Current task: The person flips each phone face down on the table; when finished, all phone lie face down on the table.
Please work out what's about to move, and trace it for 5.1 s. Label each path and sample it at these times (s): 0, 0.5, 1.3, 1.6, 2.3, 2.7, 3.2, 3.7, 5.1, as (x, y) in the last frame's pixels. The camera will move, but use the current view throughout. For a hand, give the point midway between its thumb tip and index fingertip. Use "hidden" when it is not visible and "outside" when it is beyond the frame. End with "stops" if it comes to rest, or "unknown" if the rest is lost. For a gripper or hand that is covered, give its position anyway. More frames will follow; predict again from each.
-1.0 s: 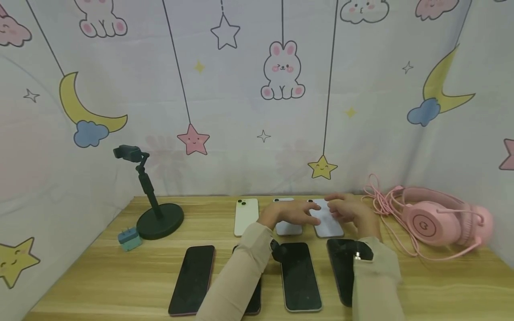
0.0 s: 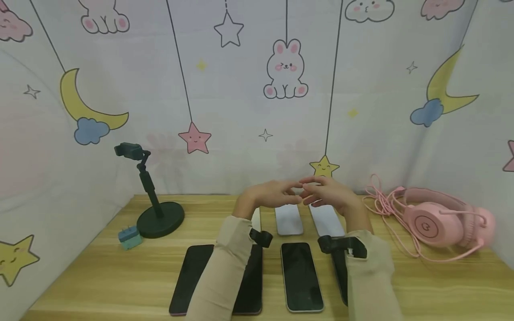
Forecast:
left hand: (298, 192) (291, 184) (275, 197) (271, 201) (267, 205) (260, 210) (250, 219) (248, 223) (245, 234)
right hand: (296, 184) (284, 176) (266, 184) (262, 188) (259, 193) (254, 199) (250, 211) (253, 219) (247, 230)

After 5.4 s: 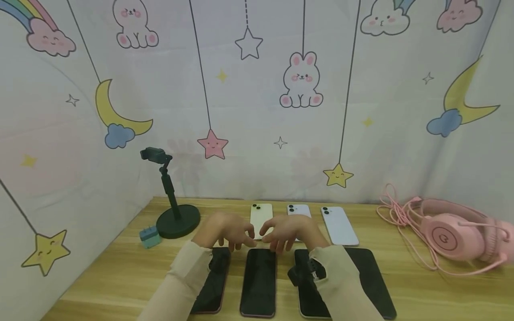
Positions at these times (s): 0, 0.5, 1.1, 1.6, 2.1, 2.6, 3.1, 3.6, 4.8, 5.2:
pink-purple smartphone: (212, 284) (212, 284) (212, 284) (205, 277) (210, 277) (221, 272) (221, 271) (220, 269) (217, 268) (215, 269)
left hand: (251, 242) (237, 247) (213, 251) (218, 253) (221, 250) (226, 244) (227, 236) stops
right hand: (255, 236) (238, 243) (222, 253) (214, 256) (219, 249) (226, 242) (227, 241) (227, 236) (223, 229) (222, 230)

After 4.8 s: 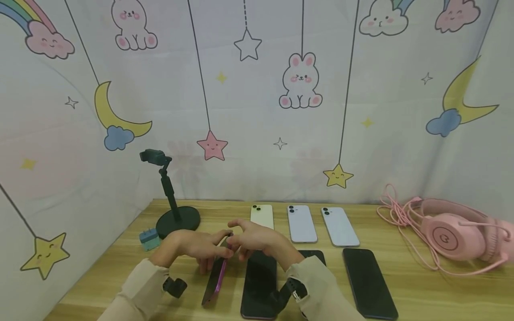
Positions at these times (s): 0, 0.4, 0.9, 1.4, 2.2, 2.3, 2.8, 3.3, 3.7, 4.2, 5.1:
pink-purple smartphone: (218, 270) (216, 271) (214, 269) (211, 269) (203, 270) (203, 270) (211, 277) (210, 277) (206, 277) (206, 282) (206, 282)
left hand: (230, 238) (227, 238) (225, 238) (223, 236) (210, 242) (210, 243) (209, 250) (211, 256) (211, 256) (227, 256) (250, 251)
right hand: (223, 230) (222, 232) (221, 233) (223, 235) (224, 239) (224, 239) (224, 241) (219, 248) (218, 250) (234, 249) (260, 244)

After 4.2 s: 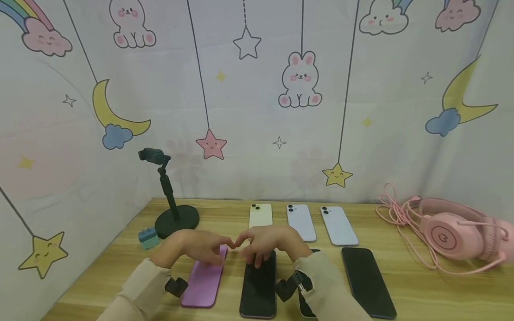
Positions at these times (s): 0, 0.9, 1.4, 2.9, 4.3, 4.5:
left hand: (226, 255) (249, 250) (253, 247) (255, 233) (255, 259) (257, 276)
right hand: (233, 248) (259, 243) (257, 247) (252, 229) (283, 227) (286, 224)

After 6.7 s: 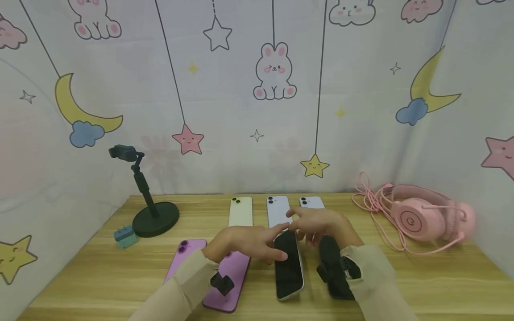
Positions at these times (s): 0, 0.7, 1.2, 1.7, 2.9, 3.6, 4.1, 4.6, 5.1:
silver-white smartphone: (288, 265) (281, 264) (279, 264) (278, 265) (271, 266) (273, 266) stops
left hand: (284, 237) (286, 236) (285, 235) (281, 233) (275, 240) (275, 243) (279, 238) (279, 237) (275, 242)
right hand: (283, 220) (278, 213) (276, 215) (273, 222) (270, 229) stops

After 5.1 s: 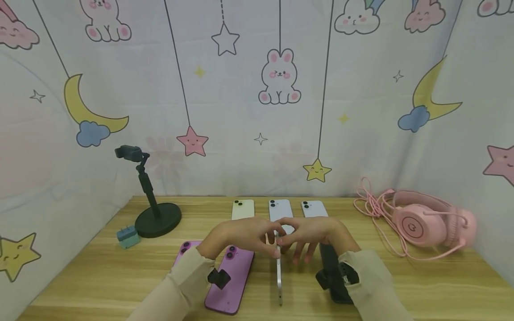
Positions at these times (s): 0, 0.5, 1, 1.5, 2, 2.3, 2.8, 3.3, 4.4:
silver-white smartphone: (279, 267) (275, 270) (278, 275) (281, 278) (282, 279) stops
left hand: (278, 244) (270, 249) (267, 258) (272, 264) (274, 266) (283, 265) (302, 261) (305, 265) (313, 264)
right hand: (270, 231) (269, 231) (273, 233) (277, 233) (279, 234) (283, 234) (300, 232) (316, 231) (307, 233)

